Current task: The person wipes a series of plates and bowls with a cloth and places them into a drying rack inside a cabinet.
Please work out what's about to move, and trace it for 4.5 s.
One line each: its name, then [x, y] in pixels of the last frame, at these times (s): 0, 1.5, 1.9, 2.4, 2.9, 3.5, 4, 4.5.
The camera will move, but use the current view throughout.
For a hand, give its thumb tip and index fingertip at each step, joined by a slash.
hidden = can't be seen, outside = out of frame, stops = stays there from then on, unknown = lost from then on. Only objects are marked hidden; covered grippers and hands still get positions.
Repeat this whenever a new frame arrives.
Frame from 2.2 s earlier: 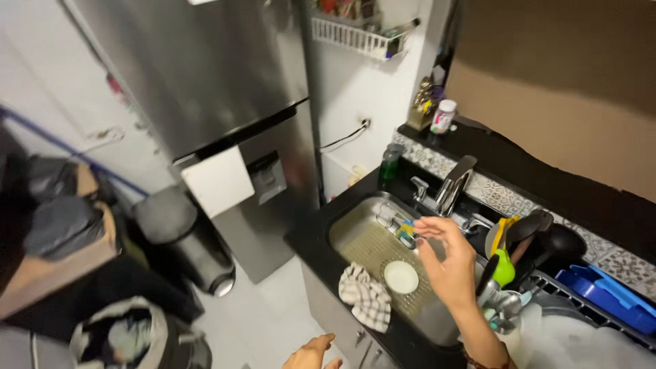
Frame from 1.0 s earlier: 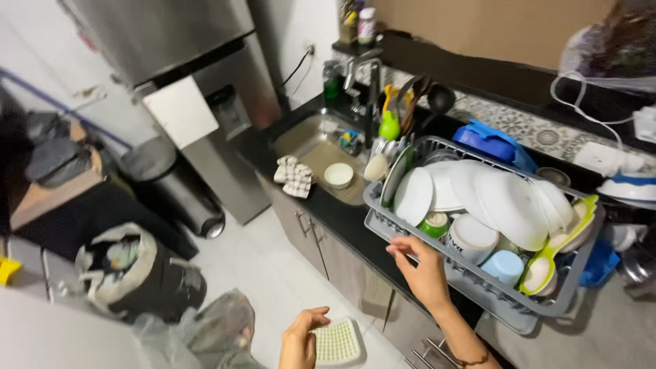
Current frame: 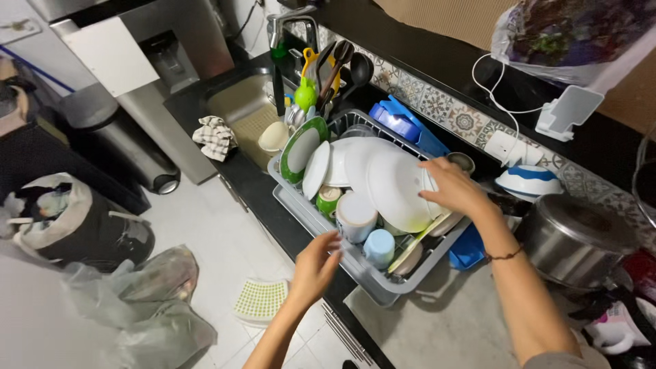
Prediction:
white plate with blue floral pattern: [363, 166] [367, 162] [361, 178] [328, 191] [313, 211] [217, 248] [169, 223] [155, 215]
left hand: [338, 253]/[339, 233] [370, 182]/[371, 177] [349, 189]/[352, 183] [295, 210]/[299, 202] [270, 261]/[285, 251] [168, 280]/[175, 264] [129, 253]/[145, 241] [112, 240]/[123, 232]
right hand: [422, 195]/[420, 165] [378, 190]/[373, 155] [379, 201]/[373, 160] [379, 201]/[376, 162] [360, 162]/[327, 182] [259, 208]/[254, 221] [219, 148]/[220, 117] [216, 145]/[216, 139]

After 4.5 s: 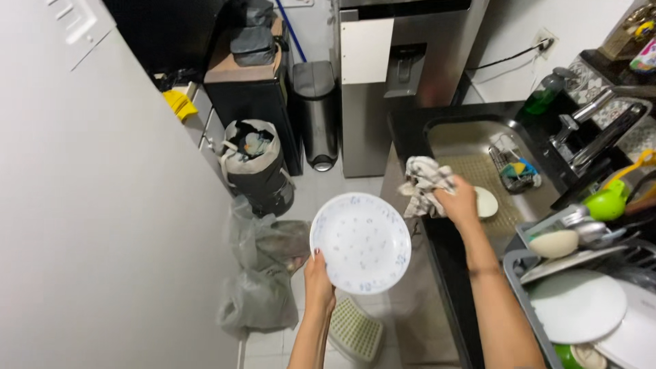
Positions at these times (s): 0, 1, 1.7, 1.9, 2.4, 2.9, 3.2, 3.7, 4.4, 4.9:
white plate with blue floral pattern: [360, 243] [347, 257] [348, 267] [346, 266] [353, 264] [357, 258] [342, 239] [351, 252] [406, 213] [427, 98]
checkered dish cloth: [426, 186] [406, 284] [358, 246] [321, 291] [416, 259] [376, 345] [407, 322] [456, 249] [464, 295] hidden
left hand: [318, 248]/[321, 237] [294, 249]/[312, 249] [297, 257]/[319, 265] [291, 258]/[310, 263] [313, 258]/[310, 253] [318, 261]/[314, 255] [306, 246]/[302, 240] [300, 257]/[304, 251] [322, 216]/[356, 213] [343, 89]/[379, 89]
right hand: [437, 191]/[437, 183] [413, 286]/[413, 247] [361, 252]/[359, 229] [326, 296]/[315, 281] [403, 254]/[402, 236] [409, 253]/[406, 242] [418, 254]/[414, 249] [443, 257]/[454, 232] [463, 210]/[448, 204] [509, 85]/[484, 93]

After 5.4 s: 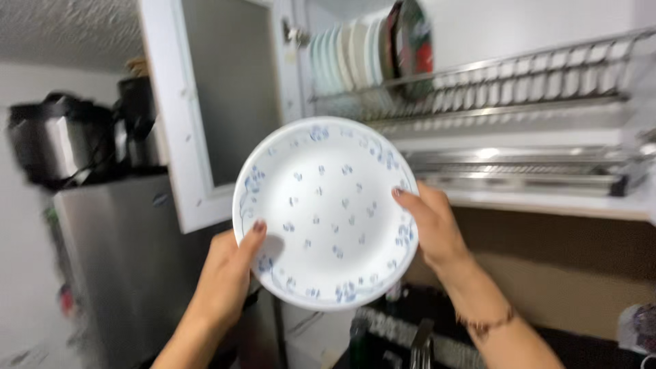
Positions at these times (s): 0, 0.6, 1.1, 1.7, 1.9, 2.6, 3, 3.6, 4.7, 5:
white plate with blue floral pattern: [327, 212] outside [440, 12] [431, 42] [435, 47] [435, 58] hidden hidden hidden hidden
left hand: [261, 226]/[281, 240] [382, 13]/[376, 29] [427, 36]/[422, 41] [415, 47]/[407, 40] [414, 45]/[406, 26] [408, 146]/[412, 129] [344, 330]/[331, 360] outside outside outside
right hand: [394, 193]/[378, 193] outside outside/[453, 3] [436, 27]/[456, 25] [444, 19]/[468, 17] [480, 20]/[483, 7] [468, 256]/[469, 234] outside outside outside

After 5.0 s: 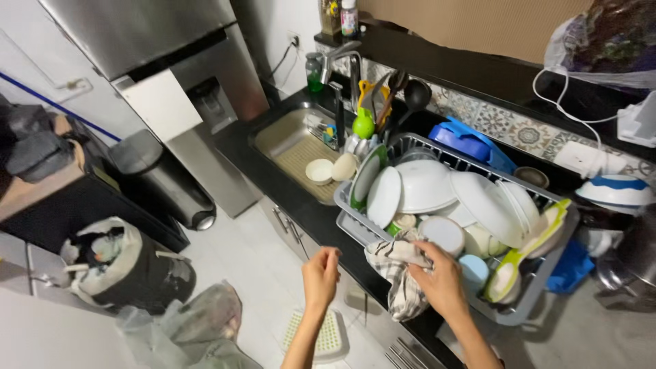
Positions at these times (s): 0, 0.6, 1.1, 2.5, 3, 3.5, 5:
plain white shallow bowl: [487, 208] [487, 208] [470, 198] [351, 264] [306, 267] [312, 266] [306, 320]
checkered dish cloth: [400, 275] [537, 183] [512, 175] [321, 240] [347, 257] [301, 259] [349, 319]
left hand: [334, 252]/[341, 257] [447, 204]/[434, 206] [452, 187]/[449, 186] [292, 254]/[310, 246] [258, 275]/[286, 263] [259, 279]/[272, 266] [253, 332]/[276, 312]
right hand: [411, 268]/[412, 243] [532, 176]/[536, 153] [497, 187]/[497, 166] [325, 264]/[304, 244] [345, 253]/[345, 228] [306, 279]/[280, 266] [357, 324]/[354, 332]

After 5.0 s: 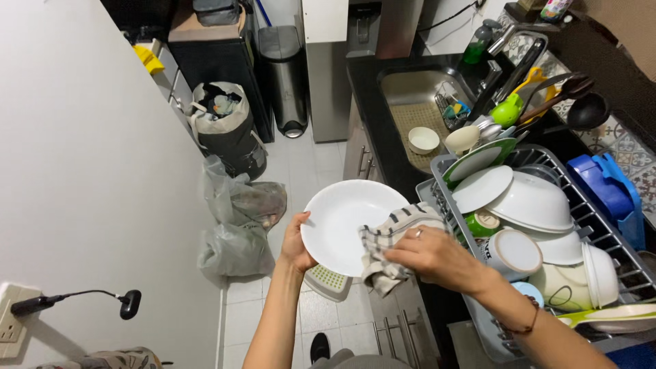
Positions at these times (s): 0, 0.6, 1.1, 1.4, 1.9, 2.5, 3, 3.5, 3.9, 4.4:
plain white shallow bowl: [355, 228] [348, 223] [349, 234] [354, 236] [344, 223] [312, 209] [312, 181] [321, 100] [333, 41] outside
checkered dish cloth: [395, 244] [360, 200] [342, 219] [325, 243] [356, 258] [396, 165] [402, 184] [402, 184] [402, 184] hidden
left hand: [310, 210]/[333, 209] [297, 211]/[332, 208] [296, 221]/[328, 216] [303, 226]/[331, 220] [304, 220]/[306, 205] [269, 214]/[276, 203] [270, 184]/[277, 176] [265, 111]/[280, 97] [280, 30]/[297, 26] outside
right hand: [396, 254]/[388, 259] [370, 196]/[369, 171] [343, 233]/[332, 215] [329, 261]/[326, 252] [342, 259]/[347, 248] [399, 166]/[404, 149] [364, 178]/[377, 159] [351, 136]/[368, 112] [358, 76]/[376, 55] outside

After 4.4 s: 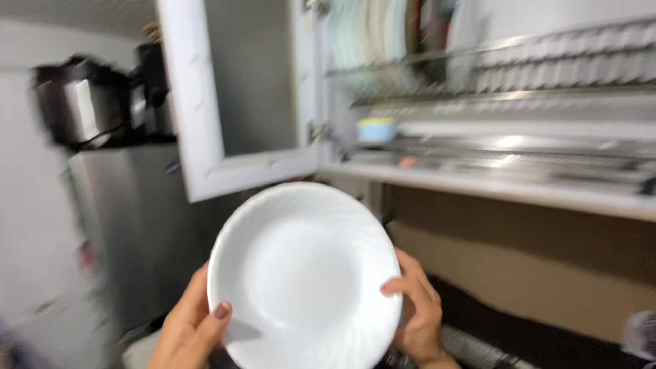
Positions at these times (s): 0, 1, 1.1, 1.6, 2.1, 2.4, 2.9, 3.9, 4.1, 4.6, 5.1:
plain white shallow bowl: [305, 279] outside outside [436, 28] [440, 23] [437, 31] [434, 24] [438, 35] [438, 36] [433, 28] [441, 33]
left hand: [226, 304]/[229, 255] outside outside [422, 14]/outside outside outside outside [441, 16]/[430, 8] [435, 21]/[423, 15] outside outside
right hand: [369, 319]/[384, 294] outside outside outside [459, 3]/outside [461, 2]/outside [462, 2]/outside outside [445, 1]/outside [449, 1]/outside outside

